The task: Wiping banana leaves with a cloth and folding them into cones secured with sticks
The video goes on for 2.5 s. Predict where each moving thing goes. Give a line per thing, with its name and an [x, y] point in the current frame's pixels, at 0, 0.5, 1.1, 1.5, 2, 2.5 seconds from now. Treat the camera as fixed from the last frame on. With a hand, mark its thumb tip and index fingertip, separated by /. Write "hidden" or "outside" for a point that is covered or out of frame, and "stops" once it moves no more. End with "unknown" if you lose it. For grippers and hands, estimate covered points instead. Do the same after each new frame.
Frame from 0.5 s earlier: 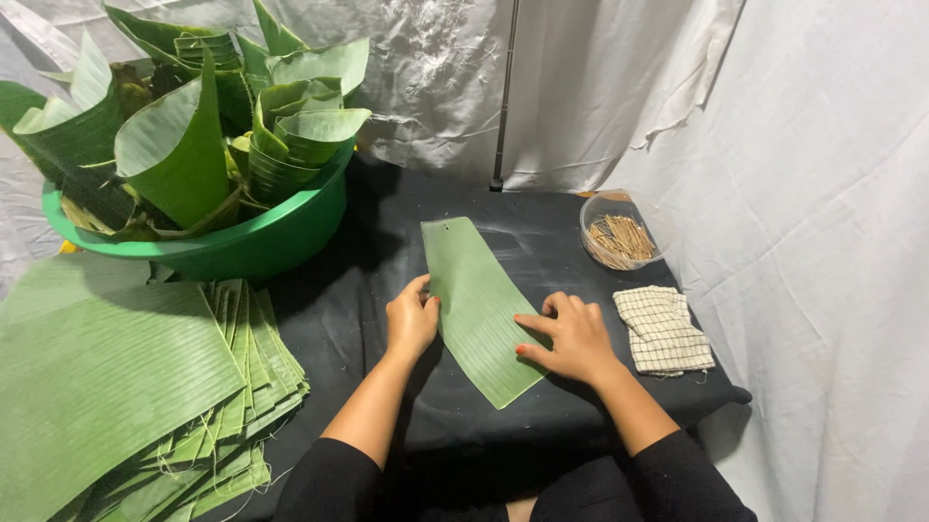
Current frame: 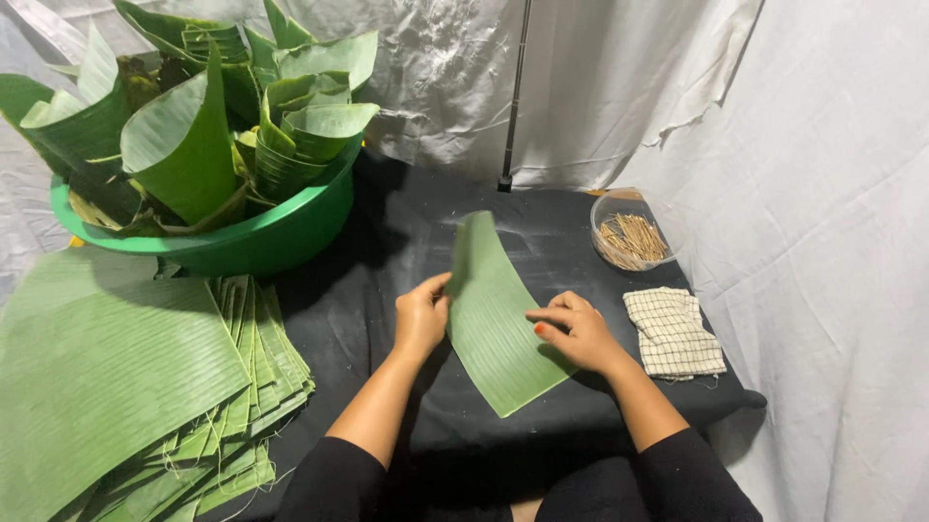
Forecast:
cut green banana leaf sheet: [501, 322] [512, 338] [512, 339] [514, 341] [517, 337] [487, 329]
left hand: [445, 301]/[450, 275] [462, 301]/[483, 293] [480, 318]/[474, 279] [471, 304]/[469, 281] [473, 336]/[456, 278] [450, 337]/[431, 277]
right hand: [535, 328]/[531, 317] [545, 252]/[518, 267] [508, 300]/[517, 301] [504, 300]/[505, 293] [512, 289]/[513, 277] [510, 299]/[509, 291]

